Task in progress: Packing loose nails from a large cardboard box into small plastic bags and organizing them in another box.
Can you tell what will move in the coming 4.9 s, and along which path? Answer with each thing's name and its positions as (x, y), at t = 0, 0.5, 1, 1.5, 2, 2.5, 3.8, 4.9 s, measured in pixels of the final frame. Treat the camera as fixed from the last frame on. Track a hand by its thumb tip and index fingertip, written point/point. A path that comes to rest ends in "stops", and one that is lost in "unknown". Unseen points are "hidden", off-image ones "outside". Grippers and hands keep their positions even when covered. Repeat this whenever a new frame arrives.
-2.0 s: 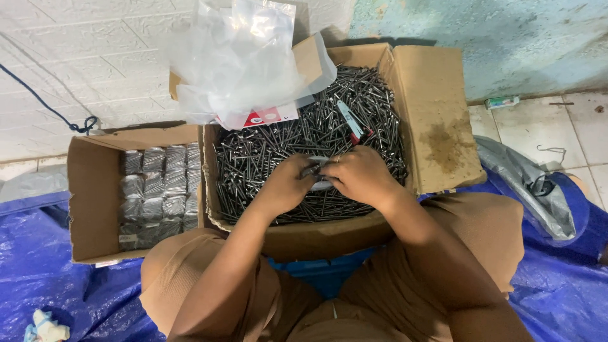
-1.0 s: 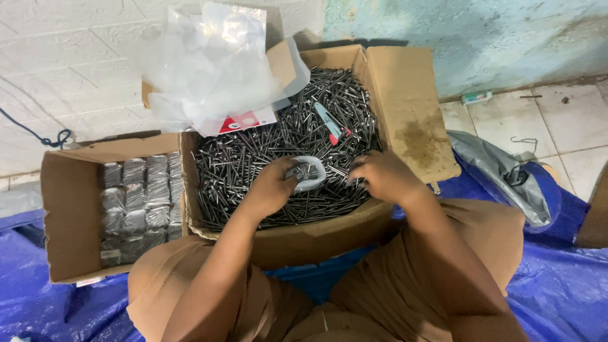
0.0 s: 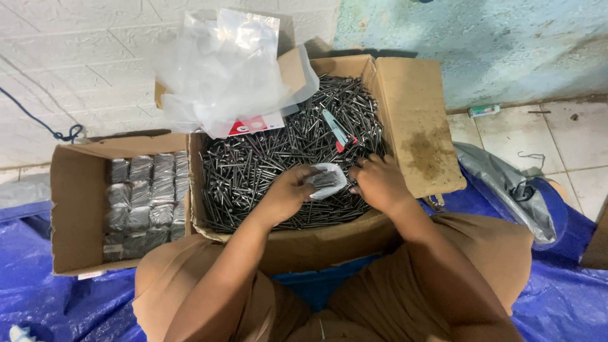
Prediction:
small clear plastic bag of nails: (326, 181) (319, 191) (321, 187) (319, 188) (320, 185) (305, 177) (320, 179) (316, 175)
handful of nails: hidden (373, 169) (373, 165) (343, 167) (332, 180) hidden hidden hidden
left hand: (311, 189)/(319, 175) (304, 199)/(312, 184) (306, 193)/(315, 179) (305, 185)/(315, 174) (313, 186)/(319, 171) (288, 169)/(293, 158) (315, 182)/(316, 165) (304, 172)/(308, 159)
right hand: (356, 191)/(354, 174) (361, 171)/(363, 165) (357, 166)/(353, 158) (335, 168)/(335, 159) (329, 184)/(328, 178) (343, 152)/(343, 148) (325, 187)/(333, 197) (342, 215)/(332, 207)

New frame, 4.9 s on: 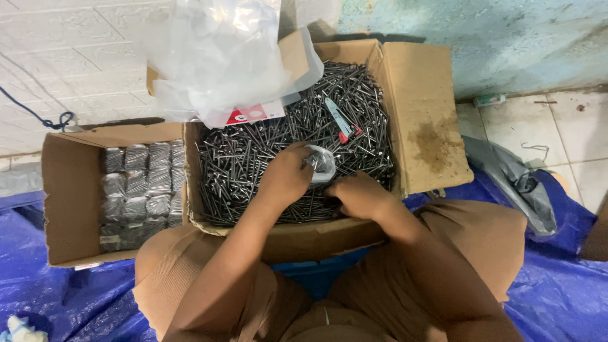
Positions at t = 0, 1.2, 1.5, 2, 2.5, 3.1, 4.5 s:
handful of nails: hidden (337, 164) (314, 166) hidden hidden hidden hidden
right hand: (345, 207)/(334, 199) (329, 166)/(326, 159) (329, 178)/(321, 172) (336, 177)/(327, 179) (334, 188)/(329, 192) (375, 153)/(363, 150) (309, 194)/(303, 199)

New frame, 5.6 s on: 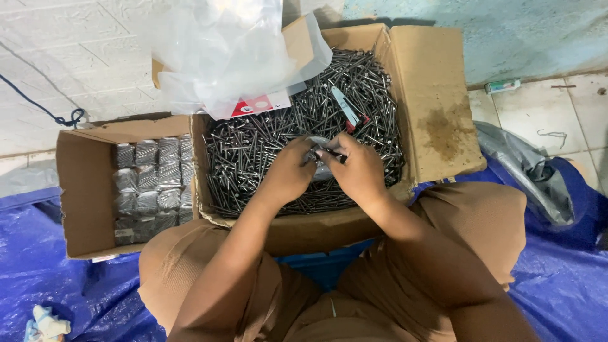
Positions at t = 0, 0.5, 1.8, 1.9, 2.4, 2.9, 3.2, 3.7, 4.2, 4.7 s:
handful of nails: hidden hidden hidden hidden (351, 141) (323, 162) hidden hidden hidden hidden
left hand: (315, 160)/(315, 140) (318, 162)/(317, 140) (302, 148)/(310, 139) (300, 149)/(308, 137) (314, 160)/(318, 141) (318, 166)/(320, 142) (315, 164)/(319, 141) (310, 157)/(313, 139) stops
right hand: (321, 154)/(327, 148) (330, 166)/(331, 164) (331, 192)/(323, 188) (332, 191)/(323, 186) (347, 142)/(355, 132) (322, 165)/(326, 160) (325, 162)/(332, 162) (349, 183)/(350, 178) (357, 172)/(355, 166) (354, 177)/(348, 168)

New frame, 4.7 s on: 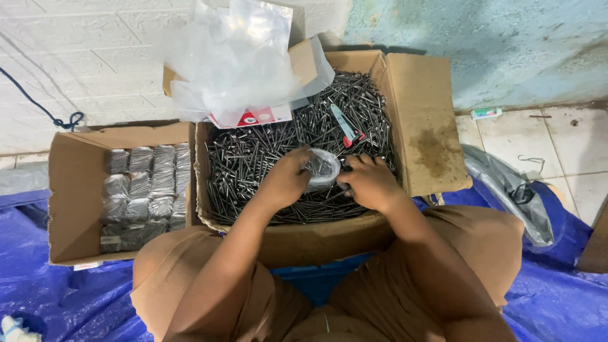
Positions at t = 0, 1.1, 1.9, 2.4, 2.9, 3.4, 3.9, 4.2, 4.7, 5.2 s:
handful of nails: hidden (357, 161) (321, 170) hidden hidden hidden hidden hidden hidden hidden
handful of nails: hidden hidden hidden hidden hidden hidden hidden hidden (378, 165) (326, 172)
left hand: (311, 169)/(316, 150) (315, 177)/(315, 157) (318, 178)/(321, 157) (317, 181)/(321, 162) (318, 181)/(323, 163) (311, 175)/(315, 156) (312, 176)/(316, 156) (310, 176)/(316, 157) (315, 176)/(319, 156) (317, 180)/(322, 159)
right hand: (350, 193)/(343, 183) (349, 167)/(347, 153) (325, 178)/(330, 179) (328, 192)/(330, 194) (333, 187)/(334, 193) (353, 188)/(343, 185) (361, 192)/(359, 190) (351, 200)/(352, 197) (368, 167)/(367, 165) (323, 177)/(318, 170)

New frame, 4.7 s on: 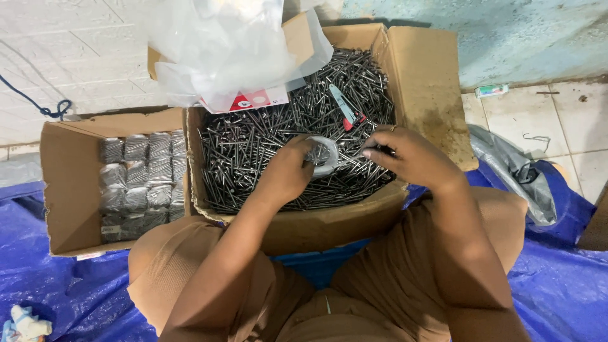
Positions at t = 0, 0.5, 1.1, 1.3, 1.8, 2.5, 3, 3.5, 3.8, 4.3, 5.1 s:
handful of nails: (378, 150) (323, 159) (309, 154) hidden hidden hidden hidden hidden hidden hidden hidden
handful of nails: hidden hidden hidden hidden hidden hidden hidden (383, 140) (359, 145) hidden hidden
left hand: (311, 163)/(316, 141) (314, 166)/(319, 145) (309, 163)/(315, 144) (308, 163)/(312, 142) (302, 161)/(307, 142) (299, 160)/(306, 145) (305, 162)/(311, 145) (306, 161)/(310, 143) (306, 164)/(310, 144) (309, 166)/(312, 145) (311, 170)/(315, 147)
right hand: (367, 153)/(367, 151) (319, 164)/(314, 156) (324, 159)/(321, 165) (324, 161)/(314, 162) (344, 158)/(338, 153) (339, 168)/(338, 155) (341, 168)/(340, 154) (373, 150)/(372, 136) (352, 150)/(349, 141) (325, 166)/(322, 165) (331, 185)/(322, 168)

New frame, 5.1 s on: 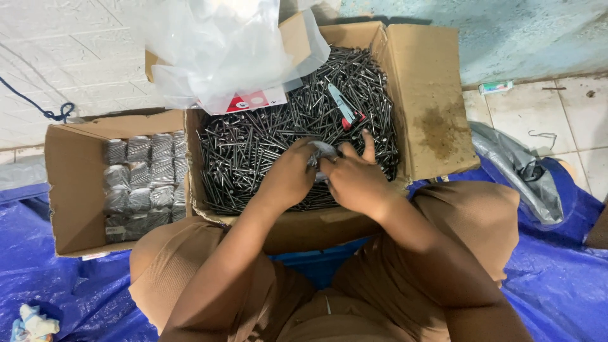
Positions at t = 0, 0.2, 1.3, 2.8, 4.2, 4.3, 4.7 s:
left hand: (313, 166)/(317, 144) (312, 158)/(317, 136) (305, 159)/(309, 141) (301, 160)/(306, 139) (307, 163)/(313, 145) stops
right hand: (334, 181)/(325, 165) (332, 173)/(322, 152) (350, 152)/(351, 137) (349, 129)/(341, 126) (324, 162)/(315, 163) (318, 162)/(314, 165) (329, 167)/(320, 169)

